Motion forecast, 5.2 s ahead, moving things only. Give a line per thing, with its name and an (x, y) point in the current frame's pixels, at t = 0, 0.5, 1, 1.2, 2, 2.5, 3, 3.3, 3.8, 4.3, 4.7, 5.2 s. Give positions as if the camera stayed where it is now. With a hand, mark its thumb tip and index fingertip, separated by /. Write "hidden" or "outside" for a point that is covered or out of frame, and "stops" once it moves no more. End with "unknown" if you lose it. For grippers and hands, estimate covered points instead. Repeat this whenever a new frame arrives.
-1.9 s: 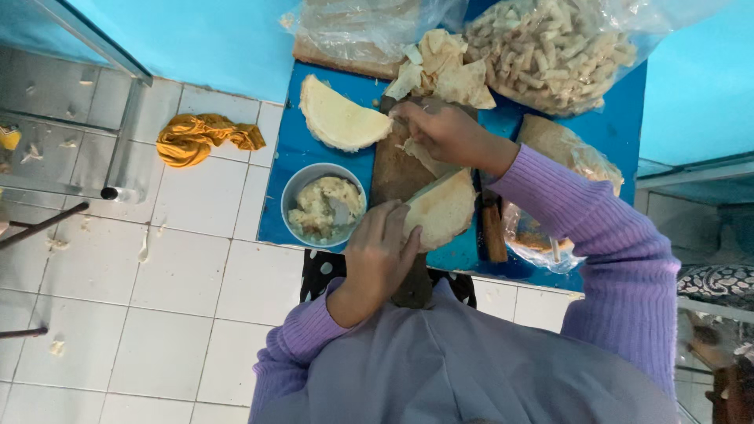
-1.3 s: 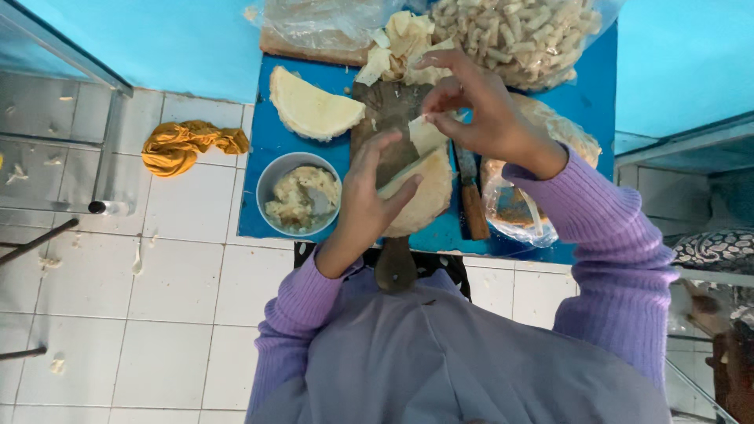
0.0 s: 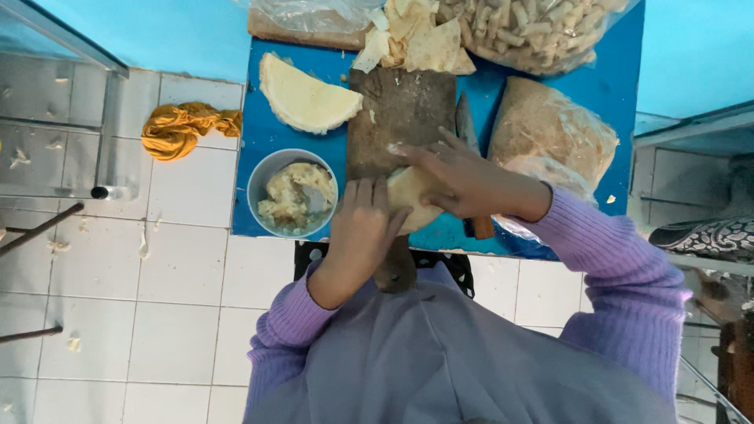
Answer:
half-round stack of pastry wrappers: (412, 198) (402, 159) (396, 143) (396, 143) (389, 150) (376, 177) (359, 192) (359, 192) (392, 203) (412, 202) (424, 189) (372, 22)
stack of pale pastry wrappers: hidden hidden (425, 187) (422, 192) (421, 203) (425, 117) (308, 91) (311, 96) stops
left hand: (407, 212)/(383, 177) (404, 198)/(393, 165) (389, 198)/(398, 166) (386, 195)/(395, 162) (397, 189)/(391, 167) (368, 210)/(344, 173) (336, 229)/(321, 215) (309, 207)/(259, 175) (383, 212)/(367, 177) (399, 213)/(390, 185) (386, 200)/(378, 177) (293, 225)/(284, 218)
right hand: (428, 204)/(399, 147) (424, 183)/(401, 147) (435, 183)/(428, 173) (438, 181)/(419, 169) (445, 192)/(410, 162) (413, 108)/(372, 31) (310, 98)/(308, 23) (351, 134)/(331, 89) (408, 200)/(375, 168) (419, 209)/(374, 155) (431, 196)/(388, 140) (372, 19)/outside

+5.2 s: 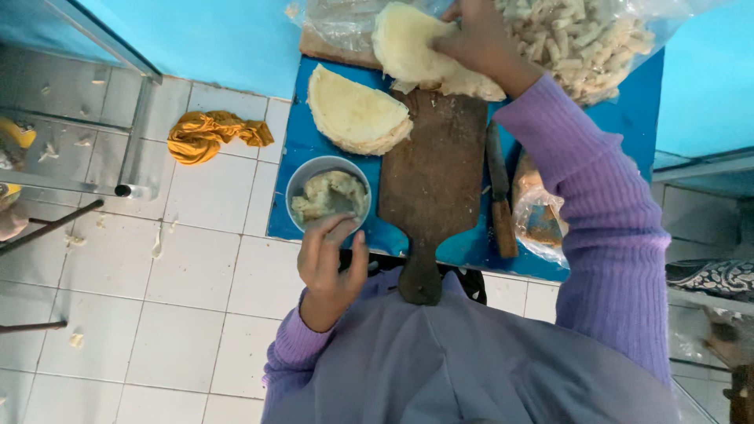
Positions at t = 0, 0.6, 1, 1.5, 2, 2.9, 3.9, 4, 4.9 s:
stack of pale pastry wrappers: (356, 113) (338, 108) (360, 84) (451, 189) (469, 175) (453, 175) (456, 167) (466, 168) (439, 194)
half-round stack of pastry wrappers: (350, 114) (350, 114) (350, 114) (350, 114) (350, 114) (350, 114) (350, 114) (350, 114) (360, 128)
left hand: (357, 229)/(352, 222) (356, 215)/(295, 165) (336, 217)/(285, 165) (430, 210)/(401, 152) (473, 190)/(468, 167) (461, 166)/(450, 146) (509, 207)/(514, 140) (515, 228)/(524, 157) (376, 129)/(370, 95)
right hand: (429, 45)/(441, 7) (358, 137)/(317, 82) (369, 88)/(351, 28) (458, 190)/(419, 129) (509, 182)/(513, 110) (487, 164)/(484, 119) (540, 214)/(557, 192) (538, 221)/(547, 209) (509, 233)/(516, 217)

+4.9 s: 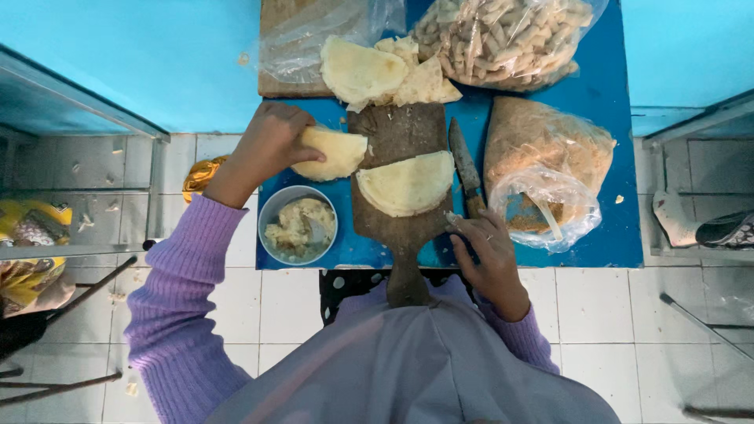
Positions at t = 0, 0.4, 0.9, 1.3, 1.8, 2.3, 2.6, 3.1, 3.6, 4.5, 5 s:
kitchen knife with wooden handle: (468, 179) (468, 179) (468, 179) (468, 179) (468, 179) (468, 179) (468, 179) (468, 179) (468, 179) (507, 206) (499, 234)
stack of pale pastry wrappers: (408, 185) (408, 185) (408, 185) (408, 185) (408, 185) (408, 185) (408, 185) (394, 186) (396, 185) (447, 194) (440, 200)
half-round stack of pastry wrappers: (330, 153) (326, 153) (340, 140) (419, 180) (418, 180) (417, 175) (415, 175) (409, 176) (404, 181) hidden hidden
left hand: (320, 160)/(308, 131) (319, 165)/(300, 137) (337, 142)/(333, 125) (415, 184)/(421, 164) (411, 181)/(417, 160) (391, 184)/(385, 159) (376, 166)/(378, 158) (363, 169)/(372, 162) (374, 174)/(376, 159) (452, 242)/(474, 182) (459, 253)/(446, 208)
right hand: (456, 236)/(457, 220) (446, 237)/(445, 222) (473, 203)/(478, 177) (431, 189)/(456, 121) (424, 187)/(439, 118) (424, 176)/(456, 115) (419, 187)/(440, 135) (408, 189)/(402, 159) (422, 190)/(418, 156) (515, 242)/(534, 206) (508, 271)/(533, 233)

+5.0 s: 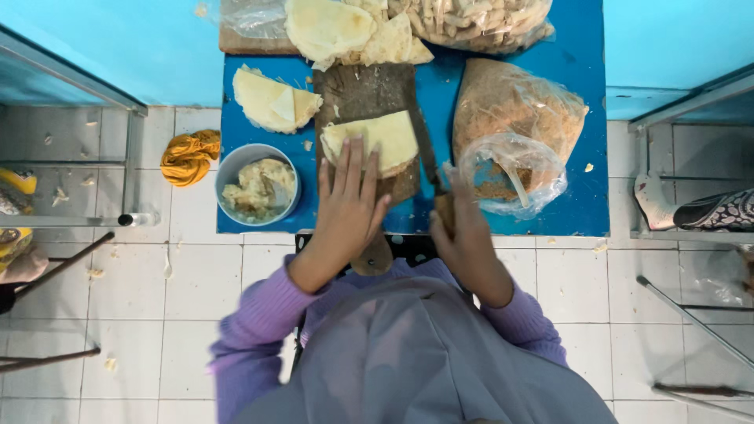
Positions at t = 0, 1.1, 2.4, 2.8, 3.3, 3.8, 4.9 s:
kitchen knife with wooden handle: (435, 180) (316, 165) (302, 150) (313, 125) (324, 125) (331, 124) (360, 164)
stack of pale pastry wrappers: (372, 143) (324, 133) (313, 131) (317, 122) (299, 125) (302, 124) (311, 123)
left hand: (390, 197)/(374, 148) (331, 170)/(317, 136) (316, 170)/(305, 145) (323, 166)/(312, 133) (328, 166)/(321, 132) (328, 165)/(324, 130) (326, 159)/(326, 124)
right hand: (436, 214)/(455, 170) (337, 226)/(341, 179) (329, 216)/(330, 165) (332, 187)/(335, 148) (345, 189)/(344, 156) (349, 184)/(351, 150) (377, 233)/(382, 193)

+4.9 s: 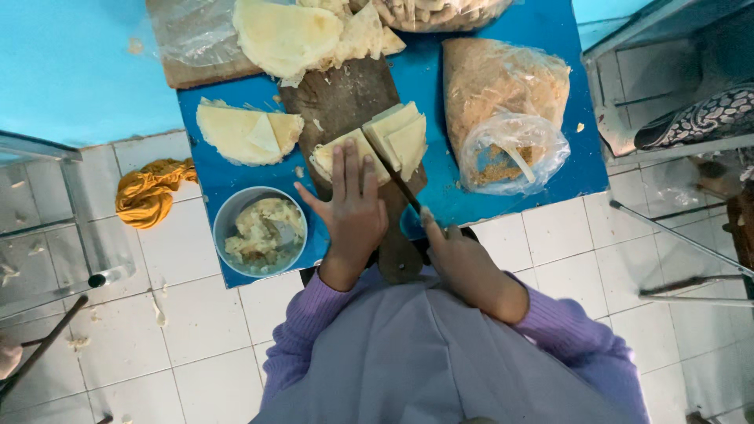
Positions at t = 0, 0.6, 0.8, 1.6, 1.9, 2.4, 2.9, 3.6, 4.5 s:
kitchen knife with wooden handle: (404, 188) (461, 146) (450, 145) (433, 184) stops
clear plastic sheet: (200, 33) (200, 33) (200, 33) (200, 33) (200, 33) (200, 33) (200, 33) (200, 33) (217, 2)
stack of pale pastry wrappers: (344, 159) (361, 162) (358, 162) (350, 165) (346, 163) (342, 172) (342, 172) (340, 190) (357, 182)
quarter-round stack of pastry wrappers: (399, 138) (399, 138) (399, 138) (398, 150) (397, 152) (402, 151) (349, 170) (344, 183) (356, 179)
left hand: (373, 194)/(368, 159) (383, 197)/(377, 176) (379, 199)/(375, 174) (372, 203)/(363, 177) (370, 210)/(362, 184) (375, 231)/(377, 209) (371, 237)/(367, 217) (356, 229)/(349, 210) (149, 34)/(143, 25)
right hand: (435, 252)/(431, 212) (461, 181)/(472, 145) (449, 168)/(451, 133) (399, 139)/(352, 103) (401, 157)/(350, 110) (406, 174)/(347, 112) (338, 170)/(338, 101) (352, 195)/(324, 115) unknown

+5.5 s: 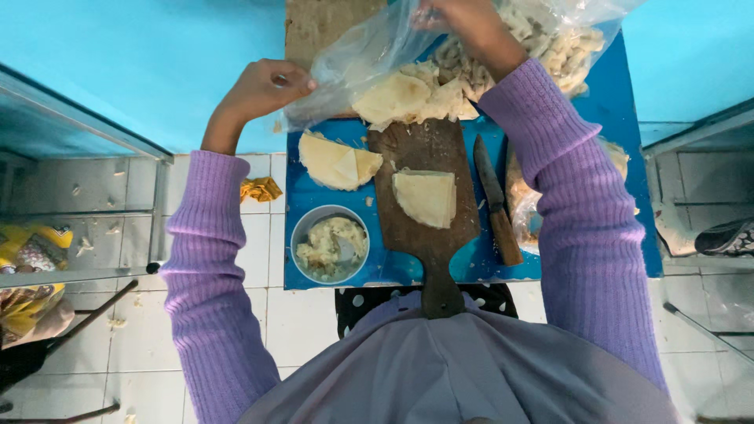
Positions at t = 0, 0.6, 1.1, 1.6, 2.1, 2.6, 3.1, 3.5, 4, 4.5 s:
clear plastic sheet: (363, 57) (351, 56) (357, 62) (346, 45) (354, 38) (355, 36) (355, 40) (359, 35) (367, 21) (367, 31)
stack of pale pastry wrappers: (425, 198) (425, 198) (425, 198) (425, 198) (437, 197) (438, 193) (427, 184) (441, 184) stops
quarter-round stack of pastry wrappers: (425, 196) (425, 196) (425, 196) (425, 196) (438, 195) (438, 192) (429, 199) (438, 212) (322, 64) (341, 63)
left hand: (321, 87)/(310, 72) (257, 31)/(271, 37) (292, 9)/(291, 9) (240, 8)/(252, 27) (284, 38)/(262, 46) (301, 50)/(264, 37) (297, 53)/(272, 47) (298, 53)/(275, 39) (297, 46)/(277, 21) (317, 69)/(283, 44)
right hand: (412, 5)/(414, 3) (446, 5)/(457, 1) unknown

